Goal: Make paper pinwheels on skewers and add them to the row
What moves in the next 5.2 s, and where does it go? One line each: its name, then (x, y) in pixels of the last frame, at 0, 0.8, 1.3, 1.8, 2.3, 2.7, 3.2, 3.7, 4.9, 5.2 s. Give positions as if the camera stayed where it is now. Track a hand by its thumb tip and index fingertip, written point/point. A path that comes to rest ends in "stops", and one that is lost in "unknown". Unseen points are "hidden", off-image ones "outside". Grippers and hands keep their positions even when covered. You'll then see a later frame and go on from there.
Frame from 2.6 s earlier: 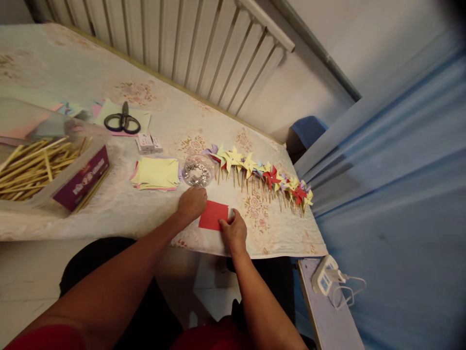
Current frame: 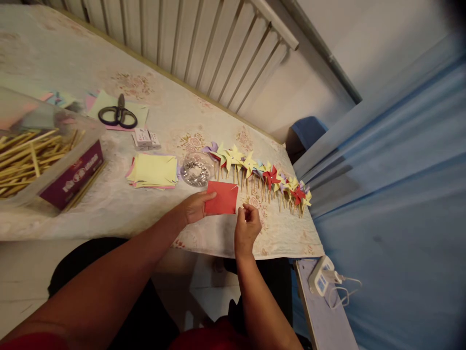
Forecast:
red paper square (pinwheel): (221, 198) (222, 194) (222, 194) (222, 195) (222, 195) (223, 197) (224, 196) (225, 197) (224, 199) (226, 207)
left hand: (218, 195)/(224, 194) (217, 192)/(224, 190) (218, 192)/(225, 190) (217, 193)/(224, 190) (217, 193)/(225, 189) (219, 195)/(226, 191) (220, 198)/(223, 195) (223, 202)/(226, 197) (225, 205)/(225, 199) (221, 214)/(226, 208)
right hand: (243, 209)/(241, 206) (219, 217)/(217, 205) (216, 218)/(216, 206) (224, 216)/(229, 202) (226, 215)/(231, 202) (222, 216)/(222, 204) (225, 212)/(222, 205) (228, 208)/(222, 211) (236, 205)/(237, 206) (237, 200)/(239, 198)

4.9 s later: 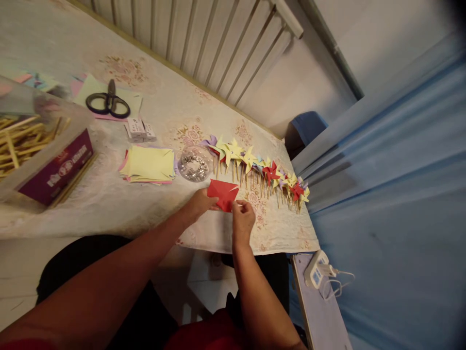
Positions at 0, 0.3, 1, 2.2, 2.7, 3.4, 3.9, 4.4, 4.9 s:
red paper square (pinwheel): (223, 194) (225, 203) (223, 204) (219, 195) stops
left hand: (224, 201)/(224, 194) (219, 210)/(225, 204) (220, 208)/(223, 203) (222, 197)/(221, 198) stops
right hand: (235, 201)/(236, 202) (236, 196)/(238, 194) (224, 205)/(221, 203) (229, 193)/(229, 194) (224, 216)/(220, 206) (224, 203)/(220, 205) stops

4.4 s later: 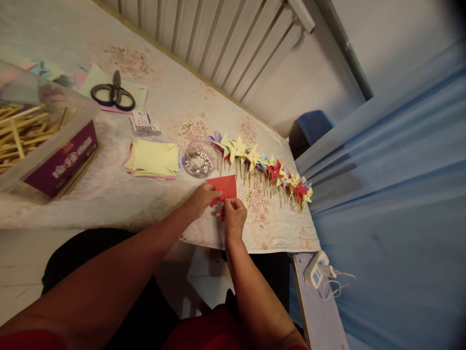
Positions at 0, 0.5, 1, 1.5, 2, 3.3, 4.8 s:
red paper square (pinwheel): (223, 189) (223, 189) (223, 189) (224, 189) (224, 190) (228, 208) (226, 197)
left hand: (223, 194)/(220, 195) (223, 194)/(221, 195) (224, 195)/(222, 195) (225, 195)/(223, 196) (224, 196)/(225, 195) (226, 206)/(224, 203) (227, 197)/(229, 196)
right hand: (226, 198)/(224, 204) (225, 198)/(224, 203) (226, 199)/(224, 203) (225, 198)/(224, 204) (227, 199)/(226, 203) (228, 206)/(228, 209) (242, 196)/(243, 194)

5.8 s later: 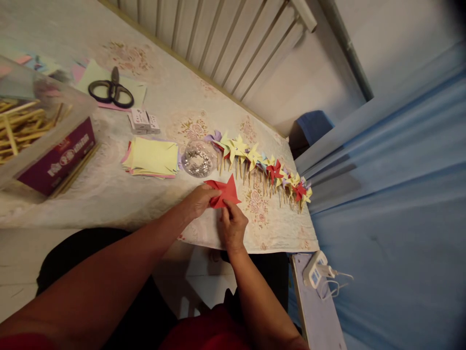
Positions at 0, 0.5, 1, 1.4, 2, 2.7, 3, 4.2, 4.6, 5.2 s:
red paper square (pinwheel): (224, 193) (224, 192) (224, 192) (224, 192) (224, 193) (226, 206) (225, 209) (225, 194) (223, 194) (222, 192)
left hand: (225, 194)/(225, 191) (225, 196)/(224, 197) (226, 196)/(224, 198) (225, 196)/(223, 198) (225, 197)/(223, 199) (225, 208)/(221, 207) (227, 212)/(225, 211) (230, 195)/(230, 194) (226, 193)/(227, 190) (223, 192)/(222, 190)
right hand: (225, 208)/(221, 201) (227, 199)/(224, 204) (227, 198)/(225, 204) (226, 198)/(225, 204) (225, 199)/(223, 204) (230, 202)/(231, 199) (228, 208)/(227, 209) (227, 195)/(228, 199) (242, 197)/(244, 195) (225, 211)/(219, 200)

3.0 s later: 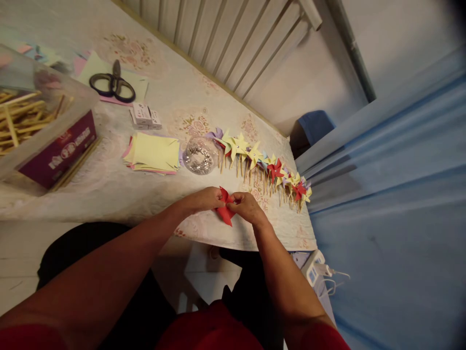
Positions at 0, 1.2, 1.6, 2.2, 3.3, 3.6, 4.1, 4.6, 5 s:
red paper square (pinwheel): (226, 206) (226, 192) stops
left hand: (227, 209)/(226, 209) (231, 193)/(231, 191) (227, 190)/(228, 188) (224, 189)/(223, 188) (226, 191)/(224, 193) (227, 191)/(226, 192) unknown
right hand: (229, 205)/(227, 207) (228, 192)/(229, 197) (243, 195)/(244, 193) (225, 208)/(220, 197) (227, 196)/(224, 199) (227, 195)/(226, 199) stops

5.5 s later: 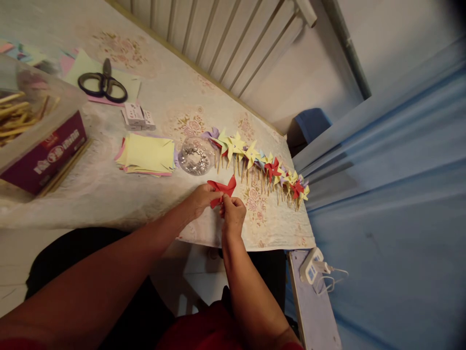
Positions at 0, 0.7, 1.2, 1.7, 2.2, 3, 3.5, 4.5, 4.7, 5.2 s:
small metal thumbtack: hidden hidden hidden (195, 152) (231, 202) hidden hidden hidden hidden (238, 204)
right hand: (226, 195)/(225, 203) (232, 170)/(230, 172) (195, 159)/(192, 161) (200, 149)/(198, 151) (233, 202)/(233, 207) (228, 218)/(222, 219) (228, 217)/(225, 219) (229, 216)/(225, 219) (229, 217)/(225, 219) (240, 205)/(237, 208)

